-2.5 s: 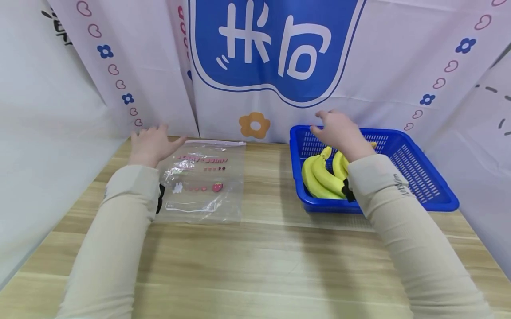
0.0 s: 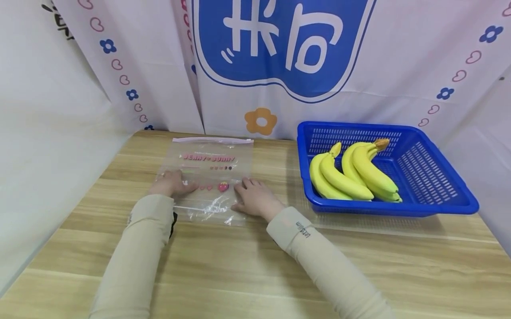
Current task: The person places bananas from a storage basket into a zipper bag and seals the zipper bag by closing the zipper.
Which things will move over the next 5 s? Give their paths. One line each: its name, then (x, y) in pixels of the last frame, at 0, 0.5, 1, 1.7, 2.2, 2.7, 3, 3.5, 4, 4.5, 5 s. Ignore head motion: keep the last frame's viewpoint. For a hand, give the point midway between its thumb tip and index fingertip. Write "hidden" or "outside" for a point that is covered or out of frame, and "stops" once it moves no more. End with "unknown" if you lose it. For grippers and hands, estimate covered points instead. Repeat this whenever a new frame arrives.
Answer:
right hand: (226, 196) (224, 196) (222, 199) (228, 197) (230, 187) (232, 189) (232, 187) (231, 191) (231, 190) (239, 187) (240, 188)

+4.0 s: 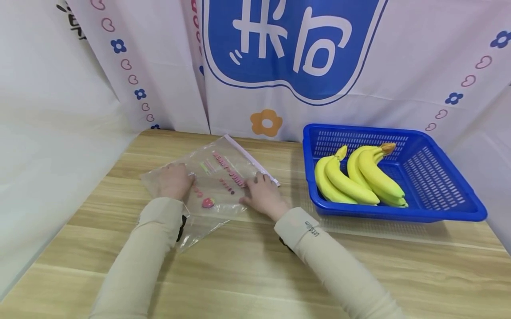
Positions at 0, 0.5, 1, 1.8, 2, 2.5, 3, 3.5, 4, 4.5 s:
left hand: (182, 176) (194, 183) (193, 181) (197, 175) (190, 176) (191, 177) (191, 178) (188, 172) (210, 166) (248, 188)
right hand: (236, 191) (244, 188) (245, 189) (241, 188) (240, 190) (239, 191) (240, 192) (240, 192) (253, 181) (260, 183)

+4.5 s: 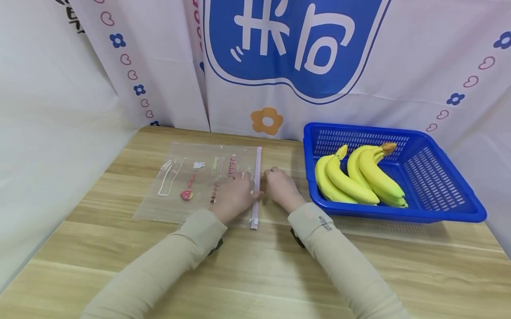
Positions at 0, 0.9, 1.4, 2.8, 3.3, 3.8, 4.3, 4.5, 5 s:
clear plastic zipper bag: (204, 183) (202, 182) (209, 175) (239, 150) (241, 144) (245, 135) (245, 137) (245, 133) (243, 137)
left hand: (248, 186) (242, 186) (244, 179) (232, 141) (223, 130) (215, 111) (211, 100) (207, 103) (200, 107)
right hand: (259, 182) (251, 178) (250, 168) (254, 136) (260, 139) (267, 122) (269, 121) stops

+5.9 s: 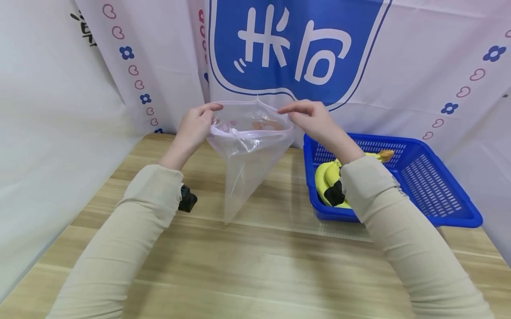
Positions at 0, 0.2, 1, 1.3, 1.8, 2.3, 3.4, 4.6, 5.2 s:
banana bunch with brown stem: (374, 159) (374, 159) (374, 159) (374, 159) (366, 179) (368, 180) (374, 154) (321, 62) (283, 48)
right hand: (279, 112) (294, 104) (352, 143) (360, 157) (358, 172) (361, 175) (370, 148) (309, 74) (279, 67)

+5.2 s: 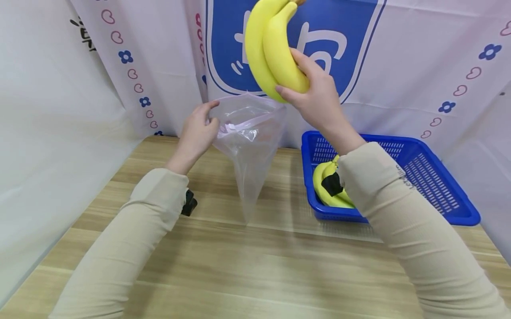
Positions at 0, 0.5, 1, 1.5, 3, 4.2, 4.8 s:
clear plastic zipper bag: (250, 150) (250, 154) (250, 157) (251, 162) stops
banana bunch with brown stem: (273, 51) (254, 85) (253, 104) (255, 117) (256, 123) stops
left hand: (210, 109) (211, 109) (211, 109) (212, 111) (214, 117) (212, 115) (213, 119)
right hand: (274, 68) (261, 97) (262, 114) (262, 125) (261, 128) (286, 104) (281, 106)

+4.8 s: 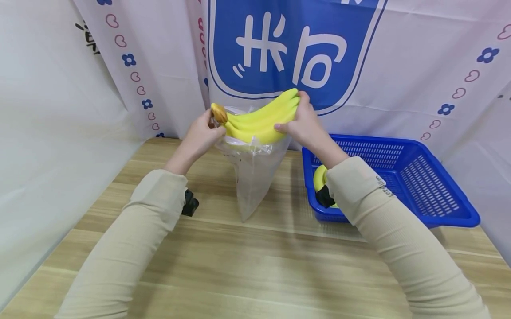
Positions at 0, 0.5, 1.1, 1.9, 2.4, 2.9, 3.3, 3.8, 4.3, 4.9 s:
banana bunch with brown stem: (258, 126) (259, 128) (263, 128) (265, 128) (266, 128) (267, 136) (264, 137) (264, 138) (261, 137) (260, 131)
left hand: (215, 121) (216, 122) (220, 126) (219, 125) (221, 126) (229, 123) (226, 124) (222, 124) (220, 122) (213, 116)
right hand: (282, 108) (280, 112) (281, 114) (280, 112) (280, 109) (274, 117) (267, 117) (280, 107) (277, 124) (278, 122)

